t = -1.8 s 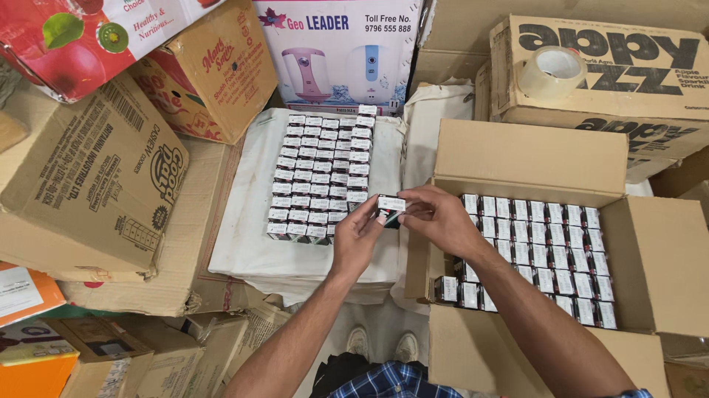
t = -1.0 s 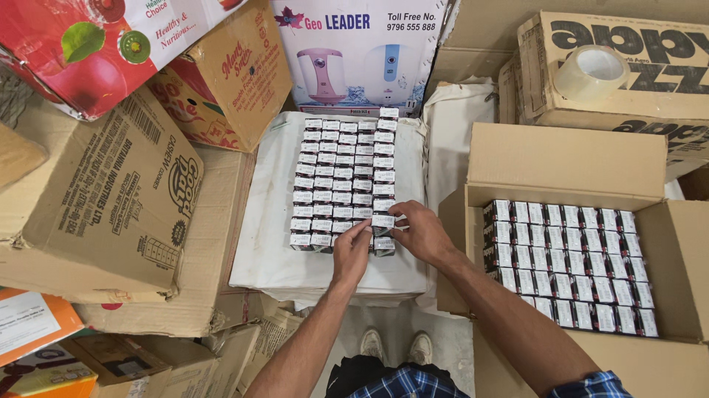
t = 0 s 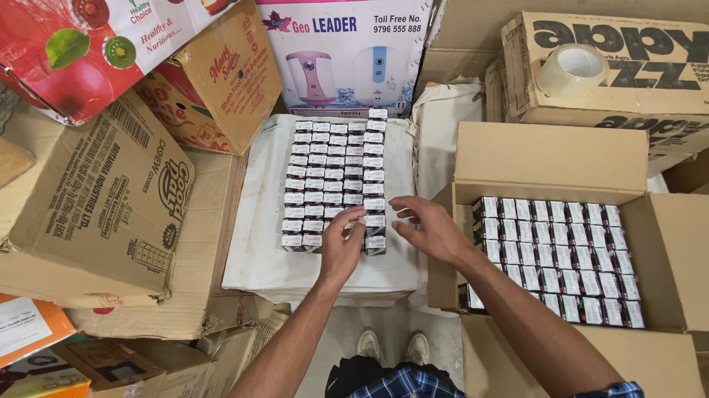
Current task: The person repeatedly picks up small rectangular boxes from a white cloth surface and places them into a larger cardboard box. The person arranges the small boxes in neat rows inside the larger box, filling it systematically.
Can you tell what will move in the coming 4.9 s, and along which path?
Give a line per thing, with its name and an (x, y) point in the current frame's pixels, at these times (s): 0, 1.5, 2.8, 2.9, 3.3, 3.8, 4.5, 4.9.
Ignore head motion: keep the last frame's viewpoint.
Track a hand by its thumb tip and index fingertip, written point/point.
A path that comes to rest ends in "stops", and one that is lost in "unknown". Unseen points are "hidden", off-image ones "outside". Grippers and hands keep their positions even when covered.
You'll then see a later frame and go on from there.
small black box with white label: (470, 295) (482, 292) (380, 238) (377, 239) stops
left hand: (360, 223)/(366, 209) (476, 303)/(474, 289) (368, 246)/(370, 227) (362, 245)/(366, 232) (338, 236)/(359, 235) stops
right hand: (398, 226)/(392, 203) (489, 309)/(474, 279) (392, 253)/(391, 228) (385, 250)/(384, 228) (379, 249)/(379, 229) (383, 248)/(381, 230) (382, 246)/(382, 230) (387, 250)/(383, 230)

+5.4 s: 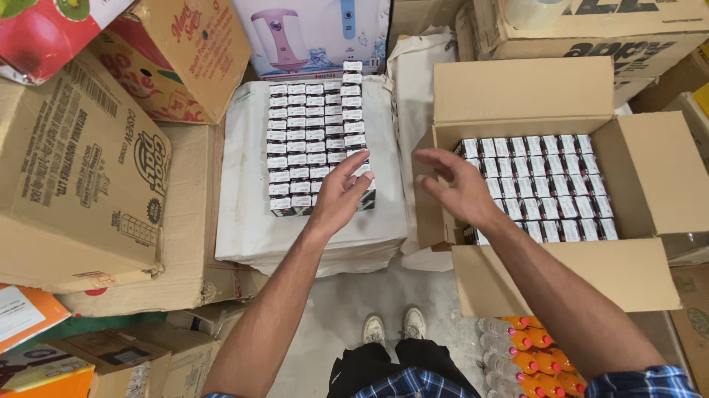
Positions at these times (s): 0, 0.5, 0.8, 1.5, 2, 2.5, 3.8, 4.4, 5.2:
small black box with white label: (469, 148) (469, 148) (469, 148) (457, 150) (487, 113) (406, 96) (327, 71) stops
left hand: (370, 174)/(369, 152) (492, 166)/(482, 144) (495, 158)/(472, 146) (466, 156)/(446, 152) (512, 106)/(491, 98) (399, 102)/(388, 71) (293, 45)/(313, 64) (290, 61)/(319, 71) (308, 65)/(313, 64)
right hand: (421, 183)/(416, 154) (503, 172)/(498, 150) (495, 165)/(490, 141) (495, 162)/(479, 140) (501, 116)/(504, 108) (419, 98)/(418, 69) (335, 66)/(347, 44) (345, 71)/(346, 56) (347, 60)/(354, 47)

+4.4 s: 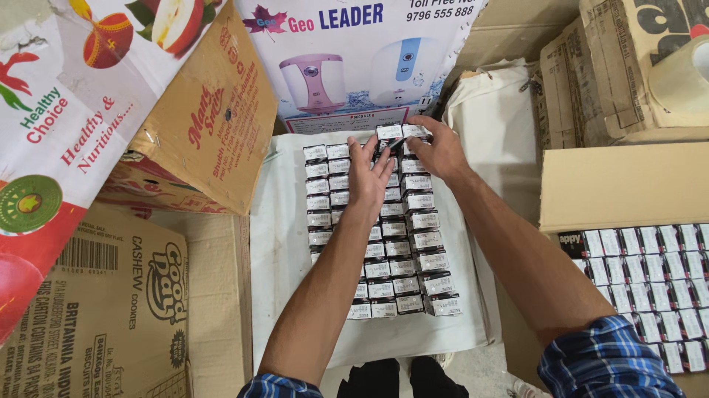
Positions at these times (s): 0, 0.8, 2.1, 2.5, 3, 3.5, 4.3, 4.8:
small black box with white label: (579, 269) hidden (581, 276) (579, 269) (576, 265) (572, 253) (423, 191) (382, 159)
left hand: (344, 139)/(373, 136) (373, 152)/(375, 143) (651, 326)/(627, 277) (618, 313)/(599, 275) (607, 301)/(590, 253) (623, 300)/(598, 233) (424, 218)/(424, 165) (372, 149)/(365, 144)
right hand: (410, 139)/(408, 116) (425, 142)/(430, 117) (642, 310)/(618, 277) (632, 326)/(612, 278) (630, 323)/(610, 279) (634, 307)/(628, 252) (450, 221)/(441, 183) (396, 167)/(391, 145)

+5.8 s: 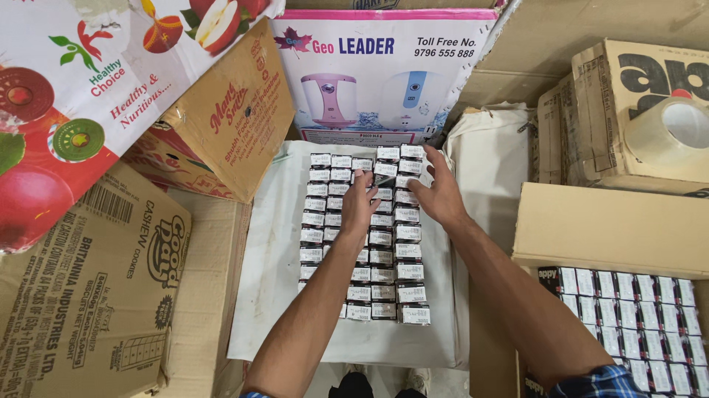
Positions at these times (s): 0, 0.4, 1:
left hand: (357, 171)/(371, 175) (388, 199)/(383, 176) (513, 319)/(519, 261)
right hand: (410, 180)/(425, 143) (432, 192)/(440, 163) (570, 318)/(549, 251)

